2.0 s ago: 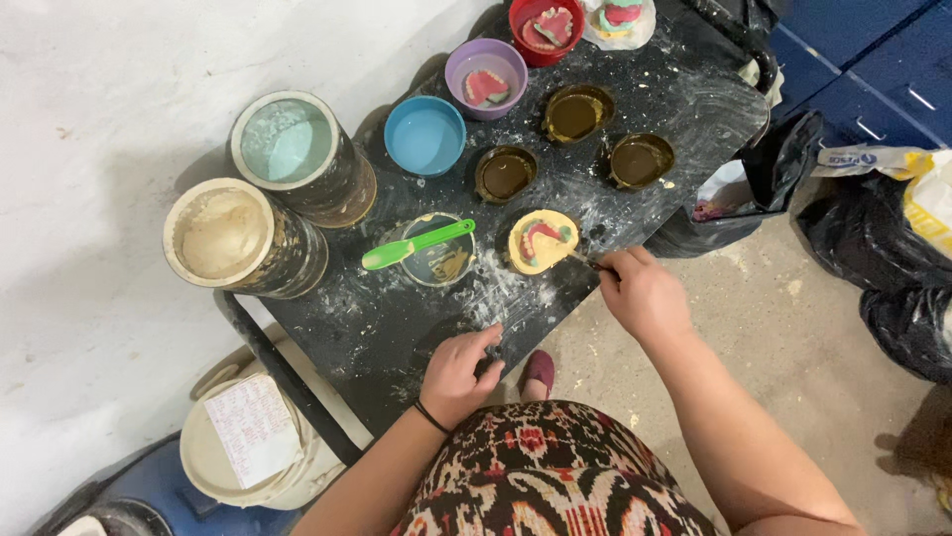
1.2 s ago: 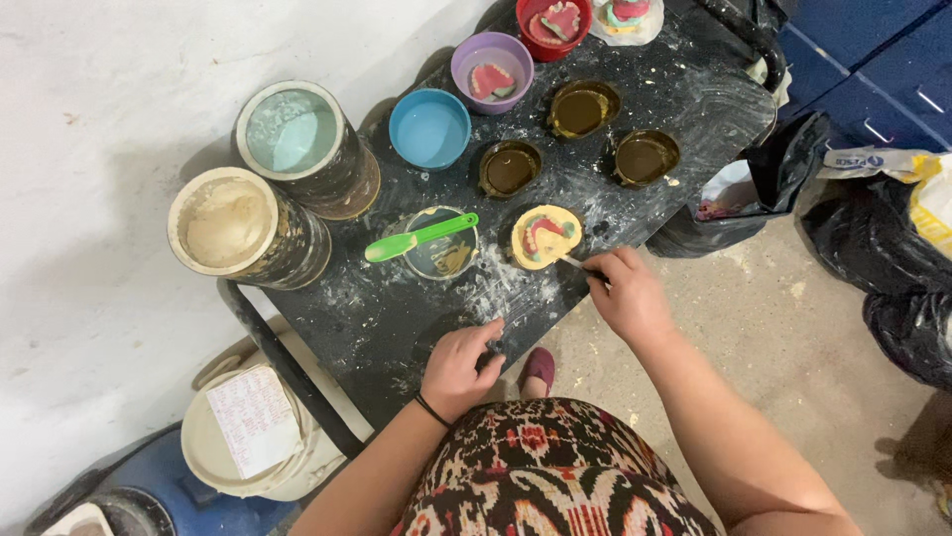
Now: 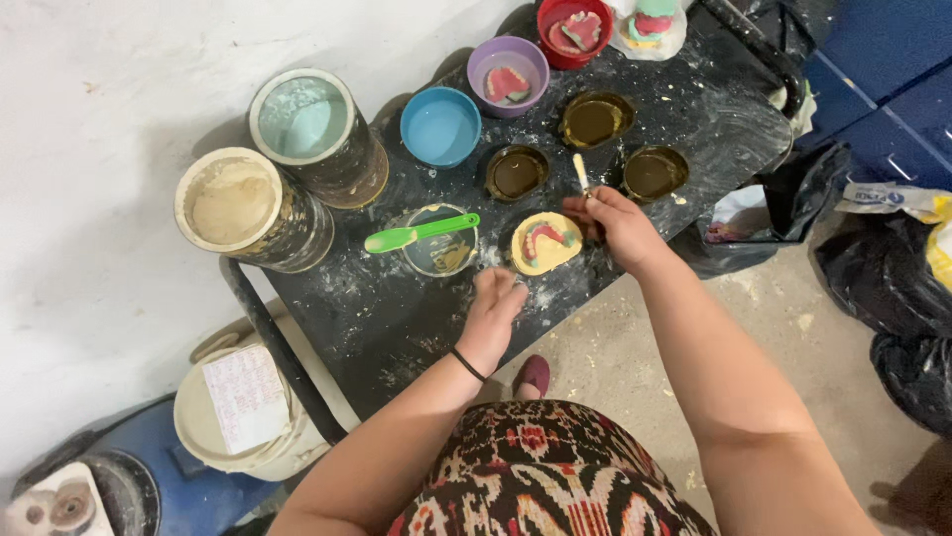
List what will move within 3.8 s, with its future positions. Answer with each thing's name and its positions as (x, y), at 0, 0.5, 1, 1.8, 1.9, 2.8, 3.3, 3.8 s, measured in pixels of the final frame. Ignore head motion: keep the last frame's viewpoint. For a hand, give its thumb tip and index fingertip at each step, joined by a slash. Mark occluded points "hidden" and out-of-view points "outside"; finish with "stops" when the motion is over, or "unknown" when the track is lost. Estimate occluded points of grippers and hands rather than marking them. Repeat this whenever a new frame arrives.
small dark-handled plaster knife: (586, 192) (623, 249) (609, 224) (610, 269) (621, 256) (523, 262) (469, 265) (592, 246)
left hand: (518, 285)/(506, 278) (529, 214)/(523, 212) (558, 293)/(531, 219) (544, 305)/(516, 236) (564, 292)/(515, 217) (425, 294)/(427, 199) (429, 279)/(420, 200) (458, 318)/(455, 277)
right hand: (590, 199)/(582, 205) (622, 249)/(611, 254) (615, 234)/(609, 220) (615, 286)/(613, 274) (622, 261)/(607, 258) (482, 238)/(479, 241) (478, 263)/(479, 260) (606, 261)/(602, 242)

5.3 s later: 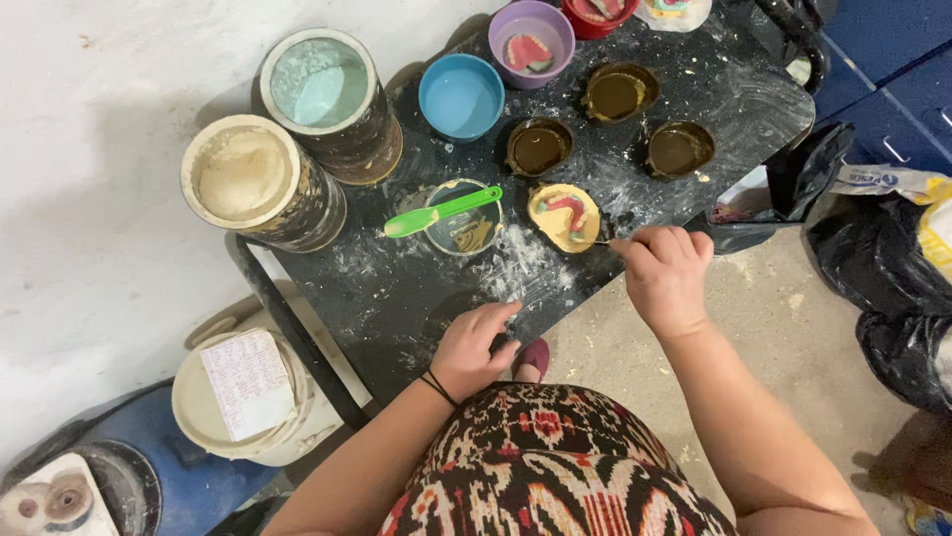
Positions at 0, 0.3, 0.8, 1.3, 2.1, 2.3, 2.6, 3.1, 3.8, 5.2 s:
small dark-handled plaster knife: (608, 243) (600, 243) (607, 255) (618, 248) (625, 245) (626, 241) (632, 222) (629, 239) (611, 258) (618, 247)
right hand: (636, 244)/(615, 249) (626, 244)/(607, 253) (620, 265)/(613, 252) (634, 257)/(624, 243) (640, 254)/(631, 240) (644, 249)/(636, 236) (652, 233)/(645, 221) (641, 250)/(637, 236) (622, 273)/(615, 258) (634, 255)/(631, 247)

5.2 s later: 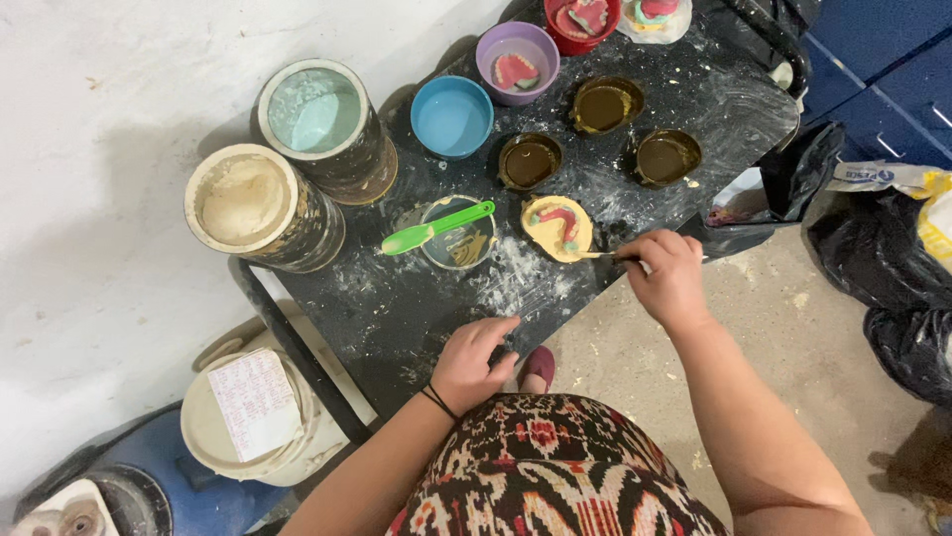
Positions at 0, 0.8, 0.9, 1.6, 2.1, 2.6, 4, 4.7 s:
small dark-handled plaster knife: (611, 255) (642, 216) (640, 203) (540, 230) (513, 228) (488, 226) (574, 256) (583, 255)
dental flask with yellow plaster and denture: (556, 228) (572, 226) (576, 227) (557, 226) stops
green spatula: (437, 226) (437, 226) (437, 226) (437, 226) (455, 223) (460, 218) (438, 233) (438, 233)
left hand: (515, 352)/(518, 318) (589, 319)/(543, 215) (597, 337)/(545, 229) (454, 289)/(437, 242) (448, 281)/(442, 187) (452, 273)/(444, 189) (499, 363)/(502, 333) (500, 364)/(504, 337)
right hand: (627, 262)/(624, 255) (639, 222)/(630, 217) (637, 211)/(629, 207) (560, 236)/(554, 222) (484, 231)/(489, 239) (505, 253)/(508, 257) (593, 261)/(582, 261) (603, 258)/(597, 266)

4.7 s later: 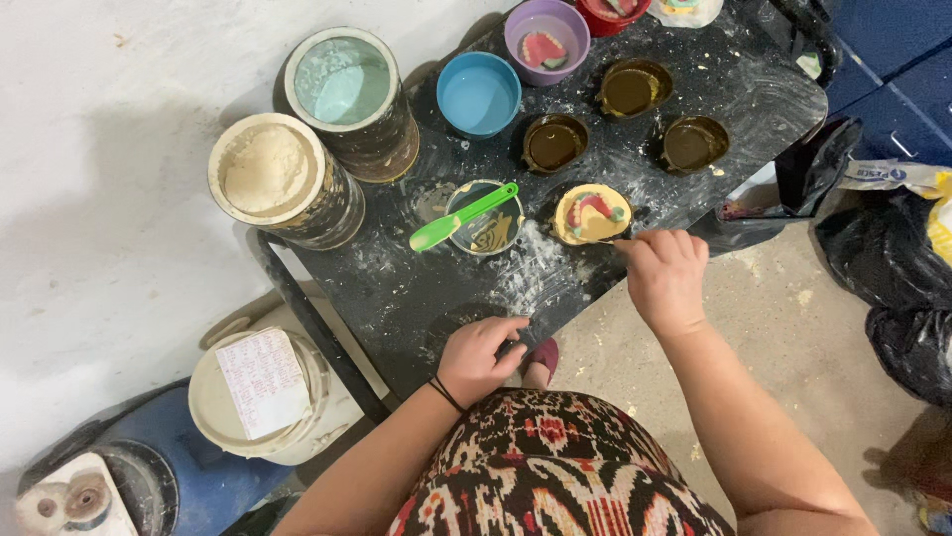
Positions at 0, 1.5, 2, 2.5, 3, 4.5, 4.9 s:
small dark-handled plaster knife: (611, 241) hidden (512, 201) (508, 247) (618, 259) (589, 227) (581, 215)
green spatula: (464, 216) (491, 201) (492, 200) (485, 205) (467, 222) stops
left hand: (523, 349)/(527, 323) (479, 260)/(473, 174) (478, 259)/(474, 173) (482, 274)/(473, 173) (531, 347)/(534, 309) (529, 357)/(536, 327) (530, 358)/(536, 331)
right hand: (632, 245)/(626, 253) (543, 210)/(538, 214) (542, 239)/(539, 239) (527, 248)/(521, 243) (628, 279)/(628, 261) (605, 222)/(605, 233) (593, 199)/(606, 218)

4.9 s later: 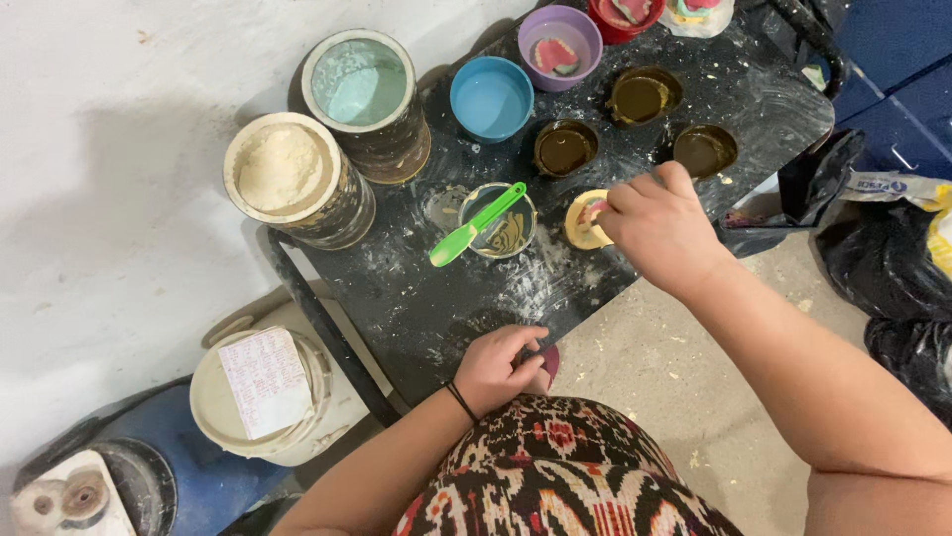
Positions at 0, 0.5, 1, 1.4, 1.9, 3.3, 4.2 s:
small dark-handled plaster knife: (595, 219) (598, 212) (615, 258) (619, 256) (630, 255) (639, 272) (655, 258)
left hand: (539, 360)/(545, 333) (540, 360)/(544, 334) (539, 358)/(547, 334) (541, 359)/(549, 333) (542, 358)/(548, 333) (566, 360)/(570, 332) (562, 355)/(565, 336)
right hand: (608, 204)/(620, 222) (618, 207)/(616, 213) (633, 275)/(628, 260) (639, 273)/(631, 259) (646, 280)/(645, 263) (652, 281)/(651, 269) (668, 265)/(667, 255)

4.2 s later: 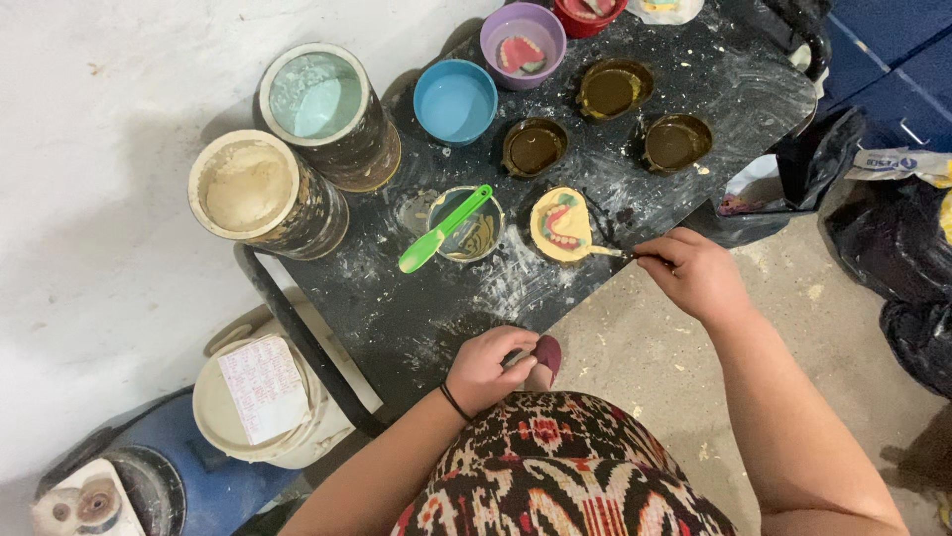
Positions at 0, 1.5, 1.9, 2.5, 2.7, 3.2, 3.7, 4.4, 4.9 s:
small dark-handled plaster knife: (625, 255) hidden (491, 208) (536, 263) (630, 258) (607, 266) (606, 268) (609, 264) (618, 259)
green spatula: (445, 228) (449, 211) (447, 208) (441, 233) stops
left hand: (533, 356)/(537, 336) (455, 278)/(438, 182) (449, 266)/(441, 179) (467, 294)/(438, 206) (505, 340)/(504, 292) (520, 358)/(521, 319) (520, 358)/(524, 326) stops
right hand: (638, 261)/(636, 251) (515, 227)/(513, 225) (503, 253)/(504, 257) (560, 271)/(557, 258) (650, 271)/(647, 259) (617, 269)/(615, 260) (623, 276)/(621, 266) (623, 271)/(620, 264) (635, 270)/(630, 262)

